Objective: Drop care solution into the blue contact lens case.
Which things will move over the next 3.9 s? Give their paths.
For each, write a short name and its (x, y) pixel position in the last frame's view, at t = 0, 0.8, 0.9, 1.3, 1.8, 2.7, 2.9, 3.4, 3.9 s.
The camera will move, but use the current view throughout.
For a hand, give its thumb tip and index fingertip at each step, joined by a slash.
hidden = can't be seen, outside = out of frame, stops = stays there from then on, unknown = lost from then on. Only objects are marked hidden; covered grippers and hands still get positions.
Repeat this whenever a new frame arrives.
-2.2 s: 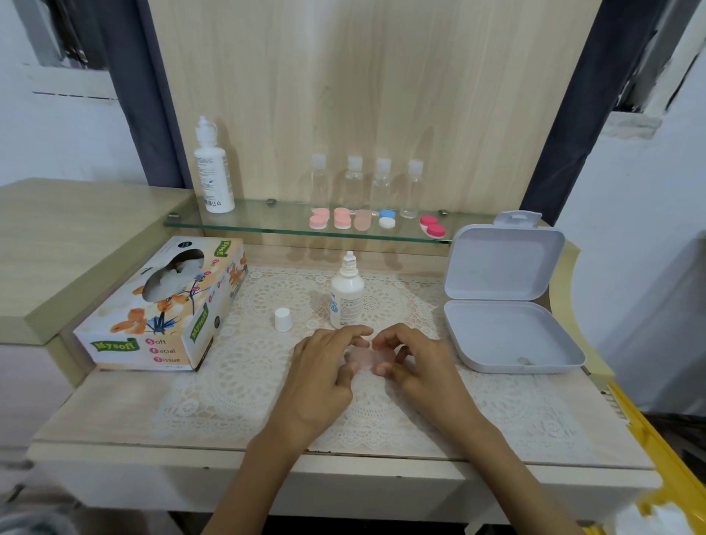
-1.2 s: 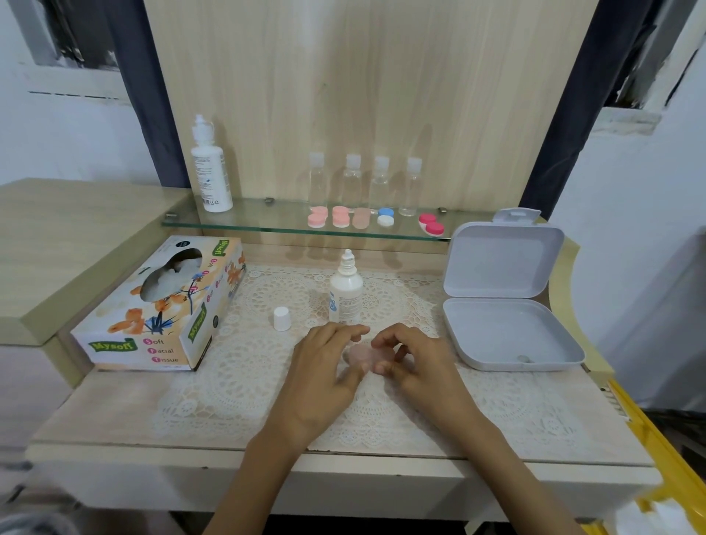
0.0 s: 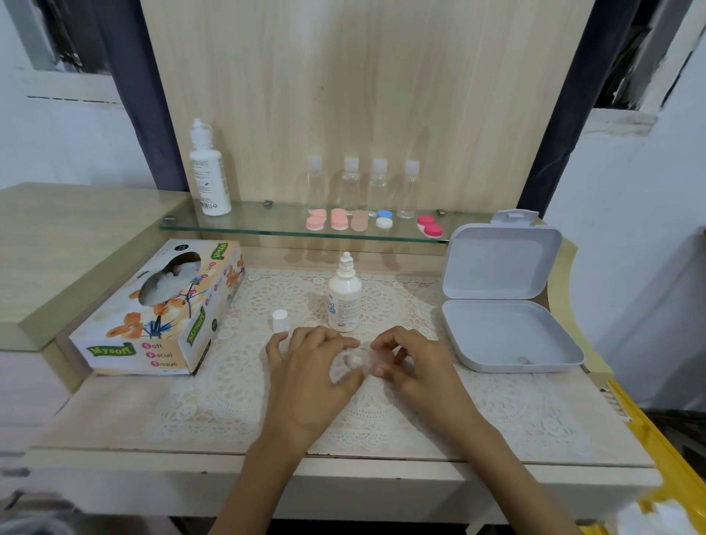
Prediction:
pale pink lens case cap: (379, 357) (379, 358) (378, 358) (378, 356) (379, 358) (378, 356) (380, 355) (389, 337) (390, 337)
left hand: (370, 363)/(364, 340) (371, 362)/(363, 344) (370, 362)/(363, 343) (369, 361)/(362, 345) (369, 361)/(360, 346) (369, 362)/(361, 345) (368, 363)/(361, 347) (368, 361)/(362, 346) (363, 363)/(342, 323)
right hand: (372, 368)/(370, 350) (372, 366)/(372, 349) (374, 367)/(370, 347) (383, 366)/(366, 341) (374, 362)/(370, 340) (364, 367)/(373, 318) (383, 364)/(368, 322) (399, 344)/(377, 326) (375, 364)/(376, 345)

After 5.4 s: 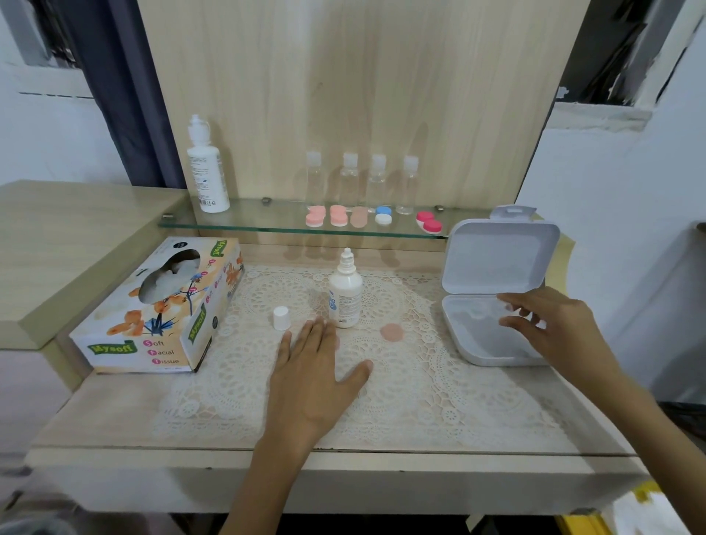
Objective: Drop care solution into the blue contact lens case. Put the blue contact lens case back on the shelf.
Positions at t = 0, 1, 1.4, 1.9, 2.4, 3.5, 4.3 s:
transparent contact lens case base: (502, 312) (457, 311) (377, 354) (371, 356) stops
white tissue: hidden hidden hidden hidden hidden (179, 263) (292, 282)
left hand: (368, 355)/(326, 307) (364, 357)/(329, 305) (343, 350)/(331, 297) (327, 341)/(328, 298) (213, 249)/(235, 230) (172, 229)/(172, 232) (286, 257)/(289, 241)
right hand: (505, 327)/(500, 302) (459, 319)/(461, 306) (387, 355)/(386, 338) (395, 372)/(412, 328) (402, 385)/(417, 324) (397, 383)/(412, 328) (387, 378)/(404, 331)

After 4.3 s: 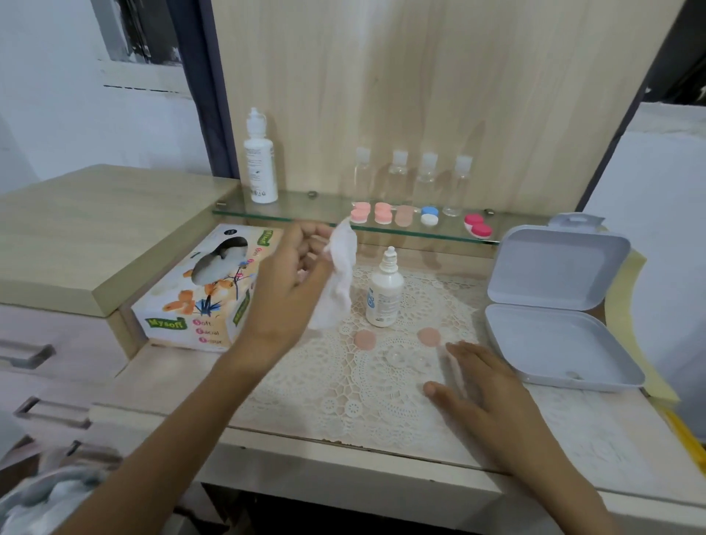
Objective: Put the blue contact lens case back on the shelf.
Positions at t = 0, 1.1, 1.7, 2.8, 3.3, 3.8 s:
white tissue: (335, 276) (378, 375) (396, 362) (392, 377) (385, 368) (381, 375)
left hand: (332, 250)/(337, 235) (400, 362)/(402, 356) (394, 367)/(411, 350) (403, 374)/(411, 337) (397, 361)/(397, 346) (389, 354)/(389, 344)
right hand: (423, 383)/(443, 337) (421, 367)/(423, 349) (422, 367)/(423, 350) (424, 363)/(422, 346) (417, 364)/(423, 355) (416, 369)/(424, 348)

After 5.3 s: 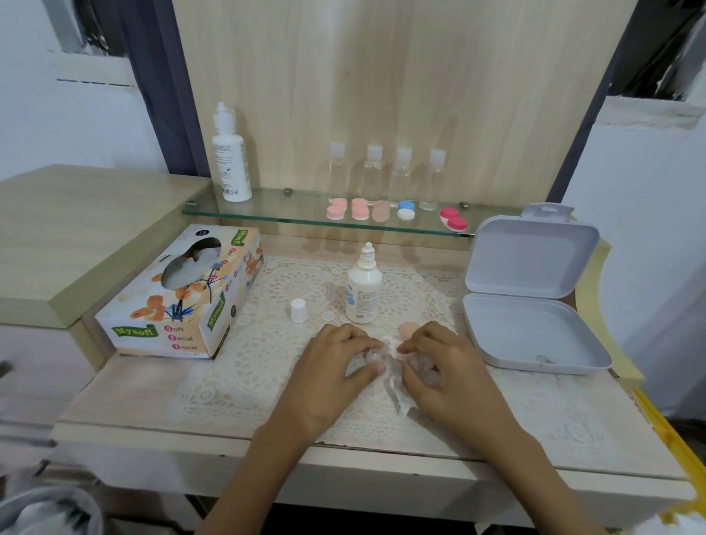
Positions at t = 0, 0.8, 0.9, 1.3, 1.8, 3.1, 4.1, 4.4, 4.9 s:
transparent contact lens case base: (384, 355) (384, 356) (384, 357) (384, 357) (383, 357) (379, 358) (355, 360) hidden hidden
white tissue: (404, 381) (408, 392) (408, 392) (411, 387) (406, 359) (397, 369) (387, 337) (269, 336) outside
left hand: (387, 360)/(389, 336) (386, 360)/(388, 336) (387, 360)/(389, 336) (387, 360)/(388, 337) (385, 361)/(389, 339) (380, 363)/(385, 339) (327, 316)/(344, 299) (218, 321)/(232, 304) outside
right hand: (403, 362)/(397, 355) (411, 373)/(409, 366) (409, 372)/(410, 371) (418, 375)/(410, 368) (409, 352)/(410, 329) (399, 373)/(401, 336) (385, 337)/(396, 317) (270, 340)/(278, 318) outside

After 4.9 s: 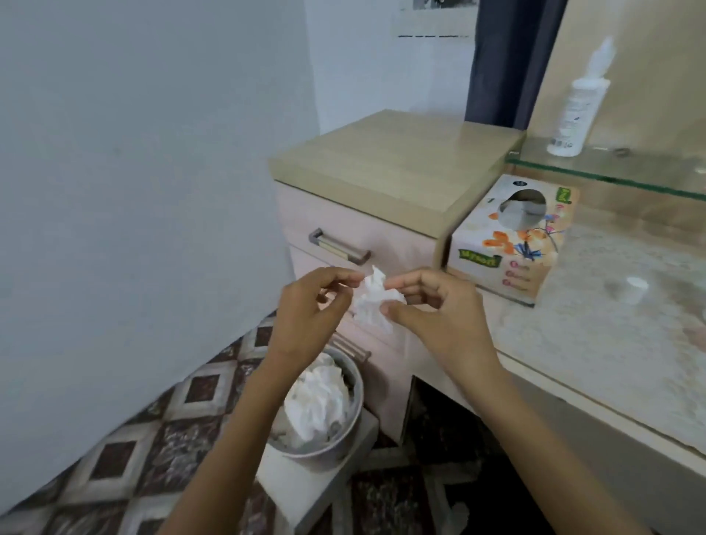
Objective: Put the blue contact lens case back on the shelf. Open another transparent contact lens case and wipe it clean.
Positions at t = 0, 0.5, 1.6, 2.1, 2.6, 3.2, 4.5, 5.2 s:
white tissue: (375, 300) (292, 359) hidden hidden hidden hidden hidden hidden
left hand: (348, 290)/(363, 277) (271, 363)/(287, 350) (356, 306)/(371, 292) (614, 301)/(656, 295) outside outside outside outside
right hand: (381, 308)/(382, 287) (301, 364)/(299, 357) (387, 327)/(380, 297) outside outside outside outside outside

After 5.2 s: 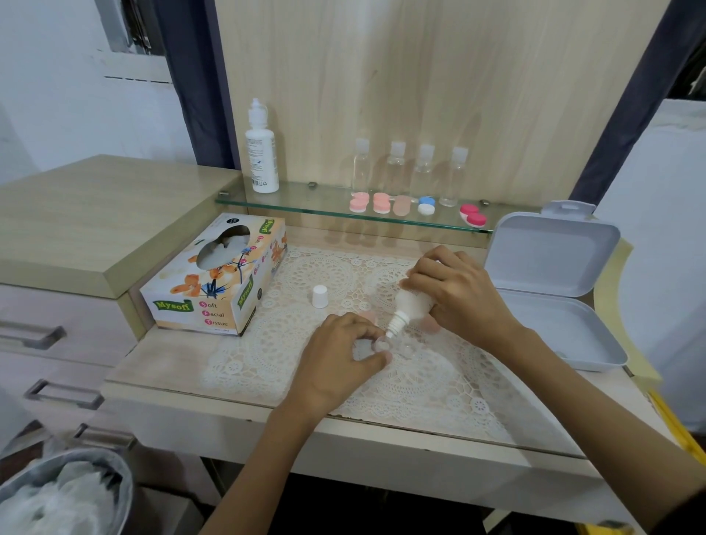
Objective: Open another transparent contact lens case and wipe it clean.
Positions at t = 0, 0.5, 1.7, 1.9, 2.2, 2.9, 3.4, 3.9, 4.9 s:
pale pink lens case cap: (365, 318) (365, 318) (365, 318) (365, 318) (365, 318) (365, 318) (364, 319) (377, 328) (382, 345)
small white solution bottle: (413, 301) (427, 301) (429, 303) (426, 299) (414, 268) (398, 269) stops
left hand: (394, 351)/(388, 332) (393, 351)/(389, 335) (391, 350)/(388, 334) (392, 351)/(387, 335) (392, 352)/(391, 335) (393, 352)/(390, 333) (359, 337)/(373, 307) (385, 332)/(387, 315) (400, 354)/(402, 334)
right hand: (435, 290)/(408, 282) (439, 300)/(420, 282) (440, 292)/(423, 284) (432, 303)/(420, 281) (395, 290)/(409, 255) (394, 316)/(404, 283) (396, 358)/(397, 336) stops

